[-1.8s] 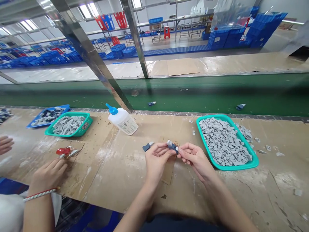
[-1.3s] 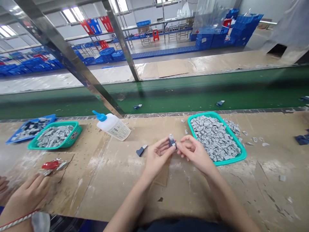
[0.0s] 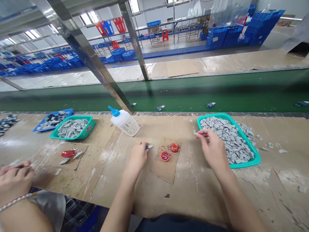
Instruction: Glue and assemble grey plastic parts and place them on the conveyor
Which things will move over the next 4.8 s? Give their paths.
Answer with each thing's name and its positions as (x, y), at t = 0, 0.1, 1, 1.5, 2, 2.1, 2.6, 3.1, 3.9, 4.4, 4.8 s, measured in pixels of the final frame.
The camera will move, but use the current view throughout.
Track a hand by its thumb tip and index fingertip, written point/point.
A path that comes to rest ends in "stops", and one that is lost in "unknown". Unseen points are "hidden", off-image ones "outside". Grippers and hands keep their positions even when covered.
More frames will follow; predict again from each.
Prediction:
blue and grey plastic part: (148, 148) (148, 146) (161, 151) (166, 152) (177, 133) (170, 123) hidden hidden (145, 101) stops
blue and grey plastic part: (211, 104) (211, 104) (211, 104) (211, 104) (211, 104) (211, 104) (211, 104) (170, 103) (163, 149) (172, 153) (179, 140)
small grey plastic piece: (196, 133) (183, 141) (177, 147) (174, 153) hidden hidden hidden hidden hidden hidden hidden
small grey plastic piece: hidden hidden hidden hidden hidden hidden (217, 130) (177, 145) (178, 147) (177, 154) hidden
left hand: (148, 149)/(151, 146) (149, 148)/(152, 144) (168, 153)/(164, 147) (174, 157)/(169, 150) (175, 141)/(174, 131) (169, 129)/(169, 121) (170, 102)/(170, 99) (169, 110)/(170, 106) (169, 153)/(161, 149) (178, 158)/(170, 154) (180, 147)/(176, 136)
right hand: (198, 135)/(198, 136) (186, 141)/(186, 142) (179, 147)/(178, 149) (175, 153)/(177, 155) (200, 136)/(200, 136) (211, 134)/(211, 132) (218, 129)/(218, 130) (179, 146)/(180, 146) (180, 148)/(180, 150) (178, 153)/(181, 155) (195, 140)/(194, 141)

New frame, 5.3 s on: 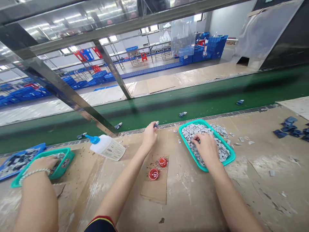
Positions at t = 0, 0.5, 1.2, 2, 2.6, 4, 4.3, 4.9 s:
blue and grey plastic part: (156, 124) (142, 127) (114, 133) stops
blue and grey plastic part: (183, 114) (176, 115) (136, 144) (144, 173) (148, 172) (147, 169) (147, 169) (142, 149)
small grey plastic piece: hidden (170, 154) (163, 160) (162, 167) (163, 166) hidden hidden hidden
left hand: (155, 128)/(158, 123) (177, 115)/(176, 113) (159, 138)/(161, 133) (161, 171)/(157, 163) (160, 171)/(160, 162) (159, 165)/(160, 153) (157, 166)/(158, 158) (149, 148)/(150, 141)
right hand: (193, 139)/(194, 140) (171, 155)/(171, 154) (165, 161)/(166, 162) (163, 167)/(165, 169) (164, 168)/(166, 167) (170, 160)/(170, 161) (193, 145)/(196, 141) (195, 143)/(195, 140)

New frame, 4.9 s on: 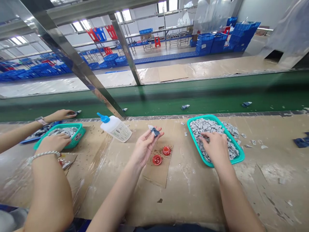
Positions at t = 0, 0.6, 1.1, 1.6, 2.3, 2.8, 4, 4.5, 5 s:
blue and grey plastic part: (154, 131) (163, 98) (128, 107) stops
blue and grey plastic part: (185, 106) (185, 106) (173, 106) (139, 139) (149, 156) (160, 155) (166, 101) (126, 112) (126, 112)
blue and grey plastic part: (247, 104) (247, 104) (247, 104) (247, 104) (247, 104) (247, 104) (247, 104) (207, 107) (176, 109)
small grey plastic piece: hidden (197, 132) (186, 135) (168, 149) (166, 151) (168, 155) hidden hidden hidden
small grey plastic piece: hidden hidden hidden hidden hidden hidden hidden (197, 129) (188, 135)
left hand: (155, 134)/(157, 127) (158, 110)/(160, 103) (174, 107)/(172, 104) (150, 135)/(151, 128) (160, 156)/(155, 150) (168, 159)/(165, 153) (160, 109)/(162, 105) (182, 108)/(181, 104) (173, 111)/(174, 109)
right hand: (201, 137)/(202, 135) (197, 134)/(198, 133) (189, 139)/(185, 136) (169, 149)/(170, 151) (167, 151)/(168, 153) (167, 155)/(170, 156) (196, 132)/(195, 133) (198, 130)/(197, 130) (190, 137)/(185, 135)

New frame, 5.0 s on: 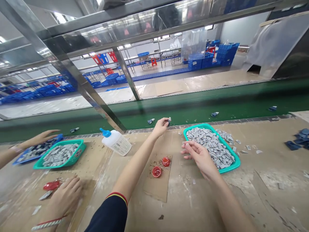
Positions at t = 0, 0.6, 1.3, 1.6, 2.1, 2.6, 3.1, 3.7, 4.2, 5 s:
blue and grey plastic part: (168, 121) (137, 156) (146, 162) (151, 162) (156, 149) (155, 124) (151, 120) stops
blue and grey plastic part: (215, 114) (215, 114) (215, 114) (215, 114) (215, 114) (215, 114) (215, 114) (156, 125) (122, 161) (139, 167)
small grey plastic piece: (185, 143) (167, 160) (166, 161) (166, 165) hidden hidden hidden hidden hidden hidden
small grey plastic piece: hidden hidden hidden hidden hidden hidden hidden (193, 138) (169, 160) (166, 160)
left hand: (170, 122)/(171, 120) (148, 160)/(144, 155) (162, 167)/(158, 160) (166, 168)/(162, 160) (168, 157)/(167, 146) (161, 127)/(162, 123) (172, 119)/(170, 115) (160, 127)/(162, 124) (136, 163)/(134, 156) (153, 169)/(149, 165)
right hand: (186, 145)/(182, 143) (167, 160)/(169, 163) (167, 161)/(168, 163) (166, 164)/(169, 167) (176, 153)/(175, 157) (193, 144)/(192, 146) (193, 144)/(191, 144) (193, 142)/(192, 140) (170, 158)/(169, 160) (167, 160)/(169, 162)

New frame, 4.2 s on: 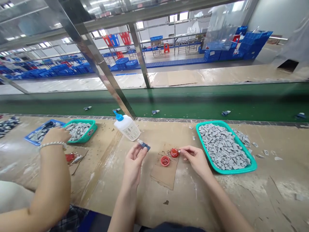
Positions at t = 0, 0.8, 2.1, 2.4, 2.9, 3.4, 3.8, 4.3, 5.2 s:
blue and grey plastic part: (144, 145) (154, 153) (179, 156) (180, 155) (192, 128) (175, 112) (167, 110) (157, 106) (157, 106)
blue and grey plastic part: (225, 113) (225, 113) (225, 113) (225, 113) (225, 113) (225, 113) (175, 109) (175, 115) (173, 151)
small grey plastic piece: (180, 151) (176, 151) (179, 158) hidden hidden hidden hidden hidden hidden
small grey plastic piece: hidden hidden hidden hidden hidden hidden (188, 140) (177, 150) (176, 154)
left hand: (147, 149)/(144, 142) (163, 158)/(158, 152) (179, 163)/(176, 157) (177, 161)/(176, 151) (167, 132)/(166, 125) (166, 117)/(165, 112) (174, 109)/(172, 106) (174, 118)/(175, 115) (175, 158)/(168, 153)
right hand: (181, 149)/(179, 150) (178, 150)/(178, 153) (179, 160)/(180, 160) (179, 157)/(180, 160) (212, 141)/(208, 138) (208, 138)/(205, 139) (192, 143)/(189, 142) (177, 150)/(178, 152) (179, 153)/(179, 157)

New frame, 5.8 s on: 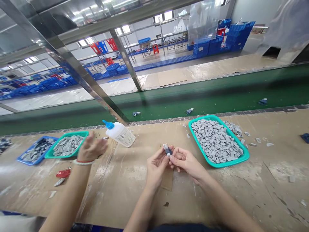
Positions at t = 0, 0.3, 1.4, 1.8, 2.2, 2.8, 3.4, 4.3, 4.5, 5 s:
blue and grey plastic part: (167, 150) (164, 148) (166, 104) (154, 108) (129, 115) stops
blue and grey plastic part: (190, 111) (190, 111) (190, 111) (170, 110) (152, 133) (146, 156) (161, 155) (166, 151) (165, 151) (156, 147)
small grey plastic piece: hidden hidden (202, 129) (196, 134) (177, 148) (171, 152) (170, 156) hidden hidden hidden
left hand: (171, 157)/(168, 146) (163, 149)/(164, 143) (167, 108)/(166, 106) (169, 114)/(167, 110) (156, 136)/(157, 131) (155, 159)/(152, 155) (169, 160)/(163, 154) (171, 155)/(169, 146) (167, 153)/(168, 145) (160, 150)/(160, 141)
right hand: (172, 156)/(174, 159) (193, 140)/(192, 141) (201, 132)/(199, 131) (196, 135)/(192, 130) (177, 148)/(176, 148) (171, 152)/(173, 154) (173, 156)/(173, 157) (172, 156)/(173, 158) (175, 152)/(174, 153) (207, 138)/(206, 135)

